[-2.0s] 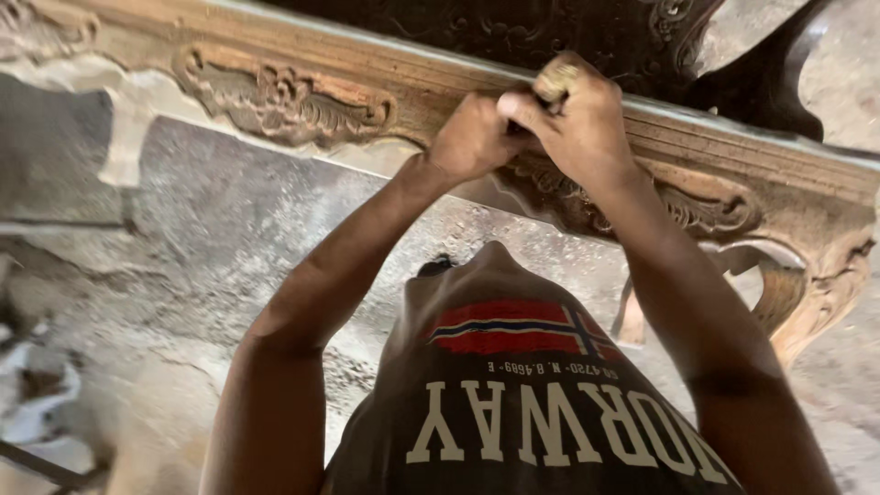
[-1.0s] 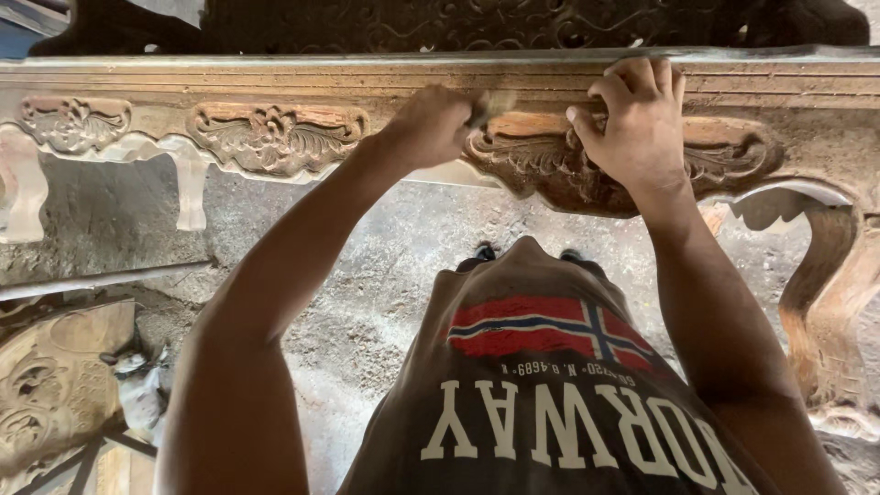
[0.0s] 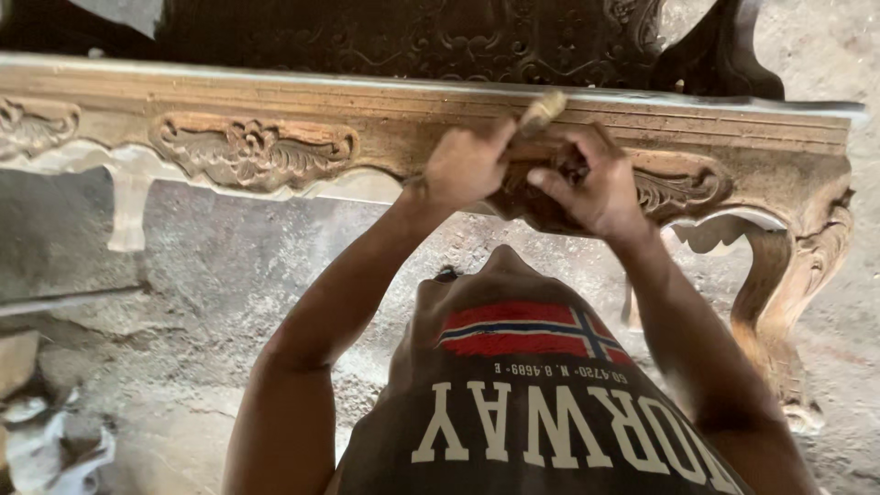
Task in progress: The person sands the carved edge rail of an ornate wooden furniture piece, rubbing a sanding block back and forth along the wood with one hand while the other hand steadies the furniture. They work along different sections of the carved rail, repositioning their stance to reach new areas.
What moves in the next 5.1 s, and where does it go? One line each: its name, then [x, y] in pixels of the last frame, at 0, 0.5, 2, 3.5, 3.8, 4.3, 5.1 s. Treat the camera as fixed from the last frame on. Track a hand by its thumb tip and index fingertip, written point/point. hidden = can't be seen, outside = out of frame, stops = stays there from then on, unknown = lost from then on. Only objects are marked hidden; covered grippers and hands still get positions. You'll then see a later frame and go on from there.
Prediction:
small wooden-handled sanding/scraping tool: [536, 117] [568, 153] [507, 180] [632, 190] [635, 193] [670, 196] [671, 199]
left hand: [501, 153]/[506, 128] [486, 157]/[467, 90] [389, 181]/[388, 140] stops
right hand: [540, 163]/[558, 135] [523, 163]/[528, 151] [517, 170]/[515, 173] [602, 184]/[600, 194] [606, 195]/[603, 207] [610, 193]/[609, 200] [614, 189]/[611, 200]

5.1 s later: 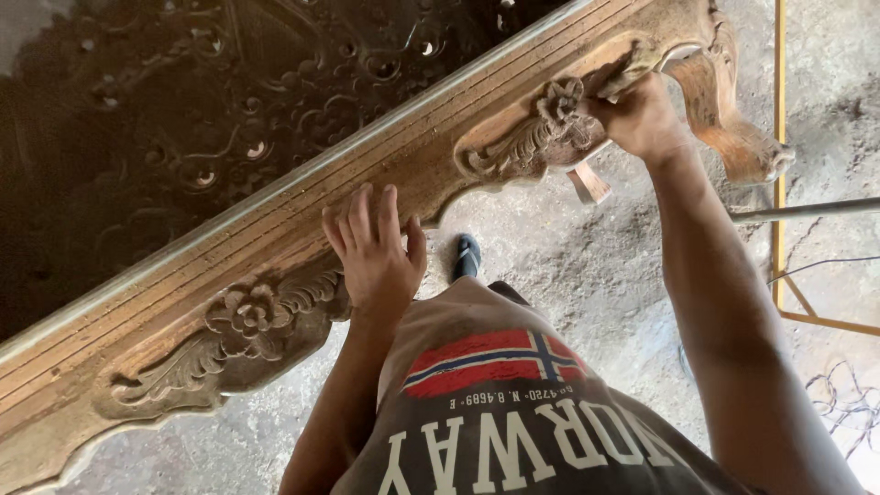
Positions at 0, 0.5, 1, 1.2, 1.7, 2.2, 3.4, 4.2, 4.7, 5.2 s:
small wooden-handled sanding/scraping tool: [627, 73] [581, 107] [642, 67] [606, 112] [602, 127] [589, 100] [387, 182] [414, 162] [346, 210] [374, 209]
left hand: [415, 219]/[388, 188] [413, 218]/[387, 188] [416, 219]/[389, 187] [416, 220]/[390, 189] [417, 218]/[390, 188] [268, 290]/[220, 285] [99, 444]/[62, 440] [85, 392]/[4, 377] [119, 388]/[57, 361] [115, 390]/[61, 368]
right hand: [575, 97]/[577, 106] [595, 85]/[581, 95] [586, 84]/[591, 83] [580, 88]/[584, 89] [588, 107]/[587, 112] [528, 113]/[537, 111] [342, 204]/[357, 194] [343, 183]/[358, 186] [328, 204]/[337, 197] [346, 202]/[364, 199]

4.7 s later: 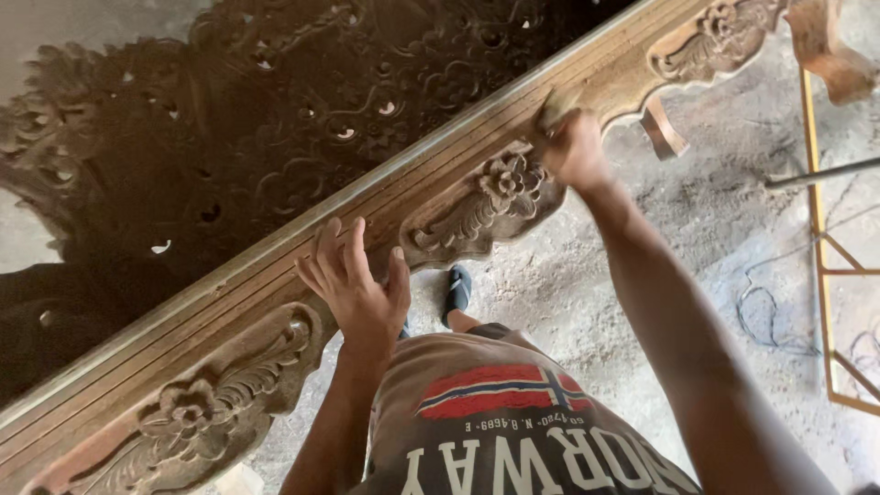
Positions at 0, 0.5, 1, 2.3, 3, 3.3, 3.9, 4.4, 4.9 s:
small wooden-handled sanding/scraping tool: [555, 113] [563, 121] [570, 125] [584, 95] [579, 98] [602, 66] [505, 159] [586, 93] [626, 80]
left hand: [399, 250]/[362, 220] [402, 249]/[373, 221] [406, 249]/[378, 220] stops
right hand: [544, 107]/[544, 104] [541, 115]/[548, 116] [529, 131]/[528, 134] [559, 103]/[552, 113] [560, 102]/[553, 109] [552, 89]/[553, 115] [545, 133]/[548, 149] [565, 115]/[563, 131] [572, 121]/[576, 145]

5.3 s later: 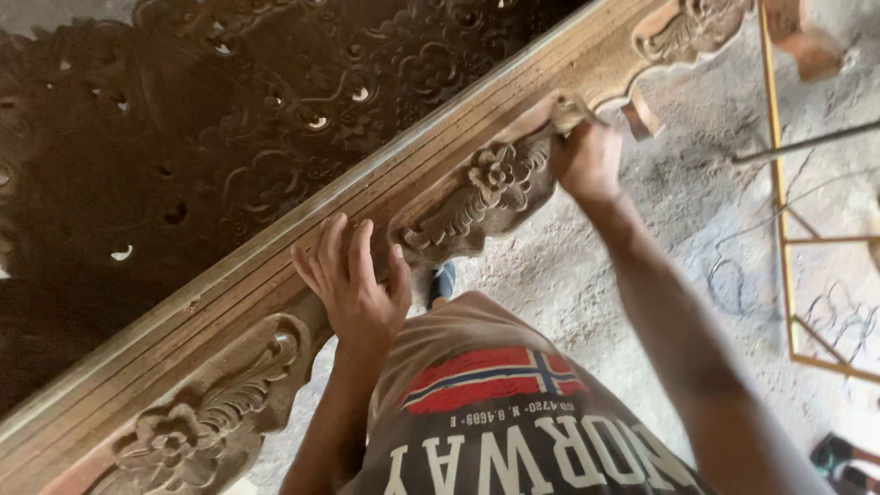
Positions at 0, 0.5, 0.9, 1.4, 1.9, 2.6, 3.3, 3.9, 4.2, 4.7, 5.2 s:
small wooden-handled sanding/scraping tool: [568, 117] [629, 120] [575, 112] [579, 109] [586, 98] [572, 136] [559, 167] [561, 184] [545, 188] [532, 186] [546, 168]
right hand: [577, 108]/[581, 119] [585, 125]/[586, 139] [553, 140]/[556, 145] [557, 126]/[558, 137] [563, 117]/[570, 137] [566, 138]/[566, 146] [538, 167]/[539, 179] [558, 161]/[553, 179] [546, 171]/[544, 178] [538, 177]/[537, 192] [543, 175]/[544, 181]

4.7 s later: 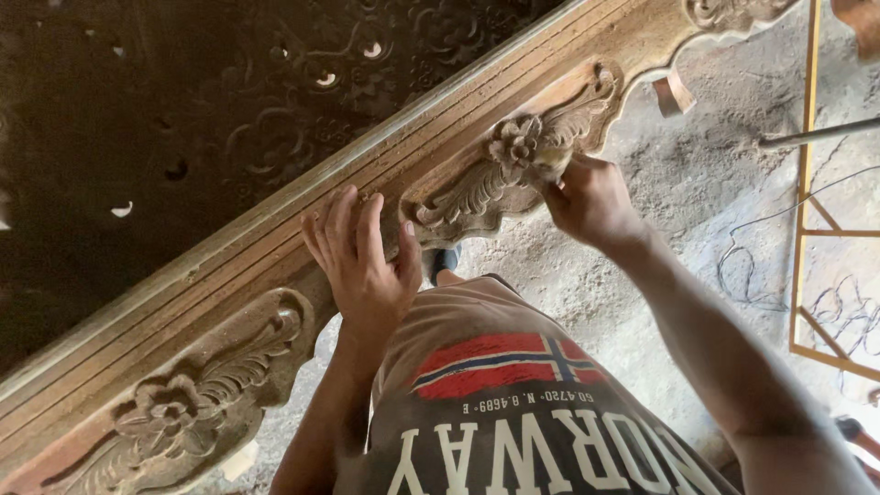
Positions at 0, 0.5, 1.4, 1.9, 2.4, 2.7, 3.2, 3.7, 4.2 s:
small wooden-handled sanding/scraping tool: [553, 162] [569, 142] [571, 134] [531, 201] [565, 172] [464, 166] [476, 142] [577, 58] [550, 56]
left hand: [405, 224]/[376, 197] [404, 225]/[376, 197] [406, 223]/[378, 195] [450, 237]/[413, 189] [575, 159]/[567, 142] [486, 144]/[469, 145] [482, 135]/[477, 138] [531, 110]/[515, 97] [428, 189]/[421, 229]
right hand: [560, 153]/[557, 168] [565, 150]/[565, 157] [568, 130]/[561, 135] [521, 201]/[512, 200] [576, 155]/[579, 150] [630, 2]/outside [611, 5]/outside [656, 69]/[618, 50] [555, 42]/[569, 40]

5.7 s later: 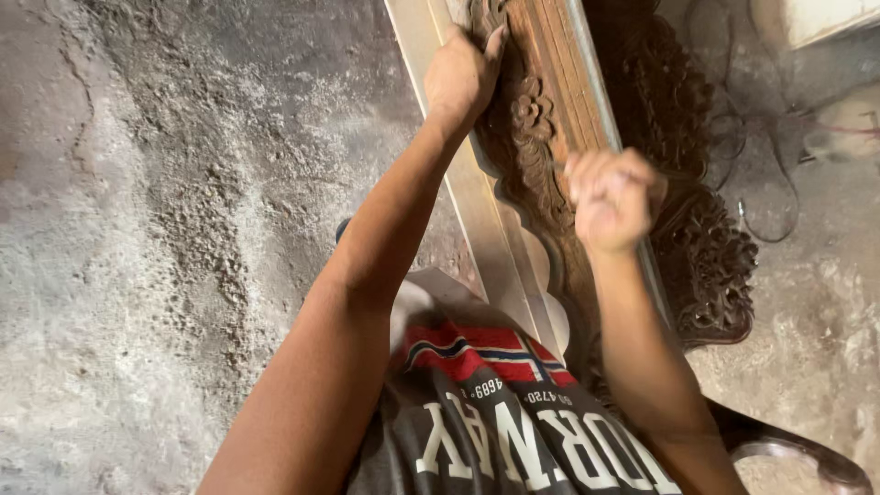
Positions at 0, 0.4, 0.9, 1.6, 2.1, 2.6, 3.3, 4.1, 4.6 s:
small wooden-handled sanding/scraping tool: [605, 179] [591, 172] [577, 221] [603, 207] [602, 113] [594, 151] [611, 141] [613, 229] [618, 221]
left hand: [501, 31]/[462, 44] [503, 29]/[463, 43] [506, 29]/[466, 43] [506, 31]/[469, 45] [506, 32]/[468, 43] [509, 33]/[466, 43] [502, 36]/[468, 46] [502, 36]/[477, 61] [496, 52]/[482, 59]
right hand: [607, 186]/[595, 202] [608, 200]/[600, 215] [588, 213]/[582, 229] [614, 189]/[602, 204] [608, 124]/[595, 149] [611, 154]/[601, 173] [637, 154]/[631, 178] [626, 229]/[622, 251] [635, 213]/[624, 232]

